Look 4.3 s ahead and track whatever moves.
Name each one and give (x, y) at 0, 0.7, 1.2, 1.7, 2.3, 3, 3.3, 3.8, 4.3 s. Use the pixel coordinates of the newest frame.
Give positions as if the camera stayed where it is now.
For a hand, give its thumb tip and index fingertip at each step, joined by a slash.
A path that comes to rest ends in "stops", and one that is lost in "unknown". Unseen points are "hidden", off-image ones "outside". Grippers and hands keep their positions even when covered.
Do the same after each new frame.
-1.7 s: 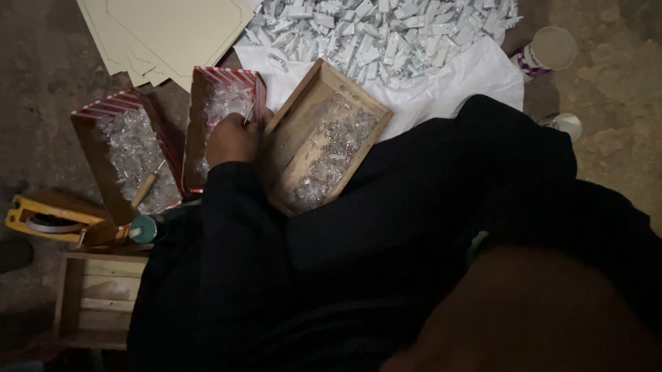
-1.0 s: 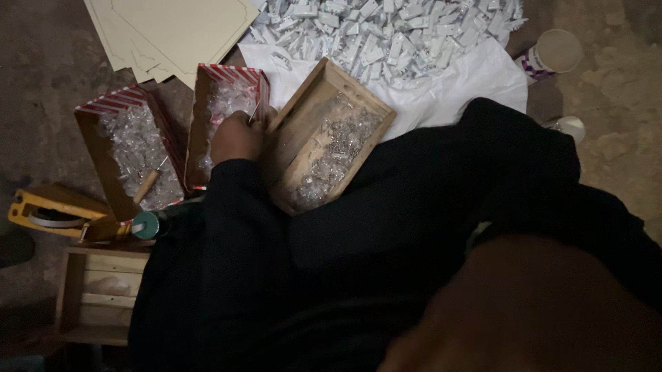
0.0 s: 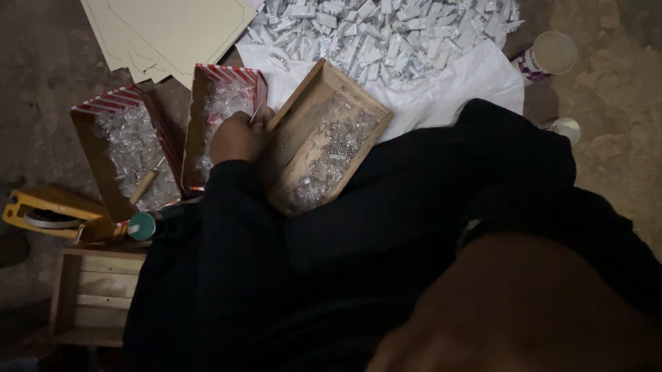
thin metal screwdriver: (254, 116) (264, 116) (271, 116) (300, 135) (304, 138) (309, 140) stops
small clear plastic piece: hidden hidden hidden (313, 145) (316, 145) (320, 138) (329, 123) (328, 131) (323, 132)
left hand: (262, 123)/(251, 124) (297, 140)/(299, 137) (284, 139)/(279, 130) (313, 151)/(307, 131) (312, 143)/(312, 145) (313, 147)/(310, 143) (312, 149)/(312, 141) (312, 156)/(315, 150) (314, 144)/(309, 141)
right hand: outside (353, 95)/(344, 89) (325, 134)/(323, 126) (317, 146)/(311, 138) (324, 143)/(318, 134) (326, 139)/(321, 142) (330, 119)/(328, 122) (328, 134)/(328, 133) (322, 132)/(319, 129)

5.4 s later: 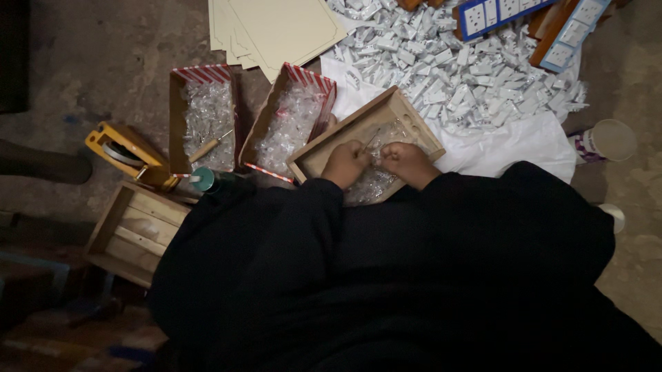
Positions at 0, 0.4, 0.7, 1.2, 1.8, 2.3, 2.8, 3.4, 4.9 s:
left hand: (368, 157)/(366, 159) (366, 159)/(362, 159) (357, 151)/(353, 151) (364, 158)/(361, 154) (363, 159)/(363, 163) (368, 161)/(364, 160) (368, 159)/(361, 162) (270, 129)/(267, 118) (365, 155)/(367, 153)
right hand: (378, 164)/(379, 163) (378, 162)/(380, 165) (379, 164)/(380, 167) (384, 160)/(383, 160) (380, 160)/(379, 160) (379, 164)/(380, 163) (378, 165)/(377, 160) (396, 146)/(398, 143) (383, 156)/(380, 149)

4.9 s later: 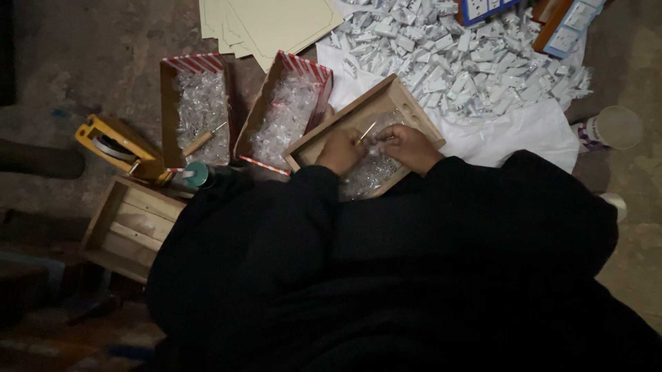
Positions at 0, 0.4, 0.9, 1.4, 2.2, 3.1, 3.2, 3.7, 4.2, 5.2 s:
left hand: (364, 149)/(366, 147) (366, 142)/(363, 146) (369, 140)/(363, 144) (374, 146)/(371, 144) (374, 156)/(371, 153) (368, 144)/(365, 146) (370, 144)/(364, 146) (361, 142)/(363, 136) (369, 144)/(366, 142) (361, 138)/(354, 137)
right hand: (382, 150)/(379, 143) (377, 148)/(375, 149) (378, 146)/(375, 146) (383, 144)/(383, 148) (387, 137)/(387, 135) (379, 142)/(384, 148) (379, 141)/(385, 147) (375, 157)/(378, 158) (379, 151)/(378, 149) (372, 149)/(376, 156)

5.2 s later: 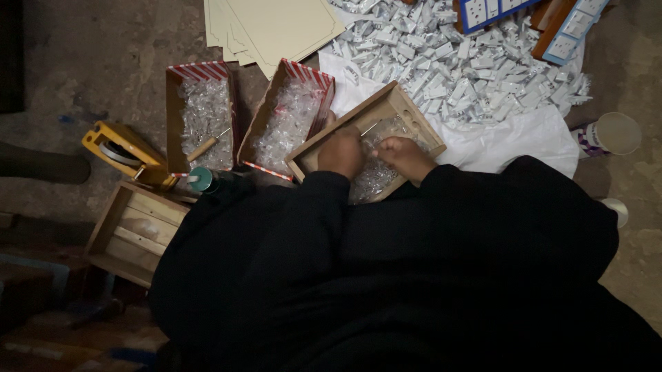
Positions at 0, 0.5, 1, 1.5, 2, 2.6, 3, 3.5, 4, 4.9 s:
thin metal screwdriver: (364, 133) (365, 136) (374, 142) (272, 106) (315, 121) (368, 140) (366, 133) (368, 129) (373, 137) (382, 135)
left hand: (362, 142)/(355, 140) (363, 149)/(359, 147) (377, 152)/(378, 148) (274, 118)/(270, 117) (299, 127)/(291, 123) (374, 152)/(373, 144) (368, 145)/(366, 149) (376, 141)/(373, 139) (376, 147)/(375, 146) (377, 147)/(375, 148)
right hand: (373, 153)/(377, 159) (381, 150)/(382, 153) (380, 152)/(379, 152) (387, 150)/(388, 145) (397, 161)/(397, 152) (388, 147)/(384, 140) (386, 151)/(382, 139) (384, 149)/(383, 150) (387, 151)/(389, 151) (387, 140)/(388, 147)

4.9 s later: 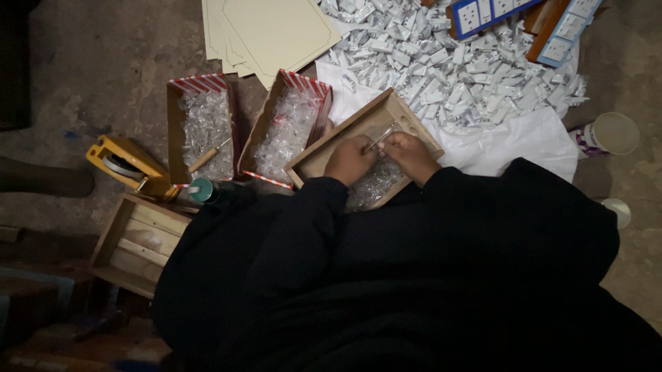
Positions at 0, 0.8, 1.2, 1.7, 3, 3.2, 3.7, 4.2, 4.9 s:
small clear plastic piece: (381, 148) (379, 149) (380, 148) (393, 142) (379, 147) (373, 171) (378, 152) stops
left hand: (372, 153)/(370, 155) (370, 148)/(363, 153) (372, 151)/(366, 152) (372, 156)/(372, 151) (364, 153)/(361, 152) (330, 131)/(325, 130) (370, 148)/(365, 150) stops
right hand: (382, 146)/(383, 153) (381, 148)/(378, 151) (381, 150)/(378, 153) (394, 136)/(392, 140) (379, 152)/(382, 154) (373, 173)/(377, 175) (377, 162)/(380, 159) (382, 154)/(381, 159) (381, 160)/(383, 158)

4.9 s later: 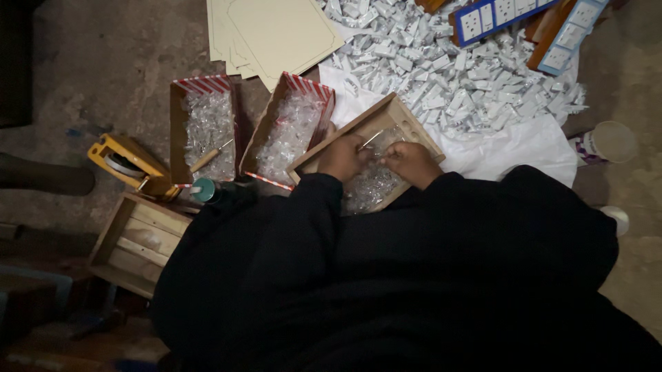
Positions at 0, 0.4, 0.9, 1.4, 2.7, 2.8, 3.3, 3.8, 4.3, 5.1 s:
thin metal screwdriver: (368, 142) (372, 145) hidden hidden (368, 138) (369, 135) (374, 145) (375, 132) (379, 149) (384, 151)
small clear plastic piece: hidden hidden hidden hidden (380, 150) (381, 148) (383, 151) (381, 152) (381, 156) (392, 144)
left hand: (370, 155)/(366, 154) (372, 156)/(370, 155) (279, 134)/(280, 136) (330, 123)/(324, 130) (373, 149)/(374, 151) (372, 148)/(374, 150) (380, 156)/(373, 156) (374, 151)/(376, 152) (380, 155)/(374, 151) (380, 162)/(375, 158)
right hand: (383, 162)/(385, 161) (382, 158)/(384, 160) (389, 155)/(390, 149) (391, 175)/(384, 159) (384, 151)/(383, 153) (384, 150)/(384, 155) (386, 157)/(384, 156) (383, 154)/(382, 153) (384, 160)/(381, 159) (394, 143)/(389, 143)

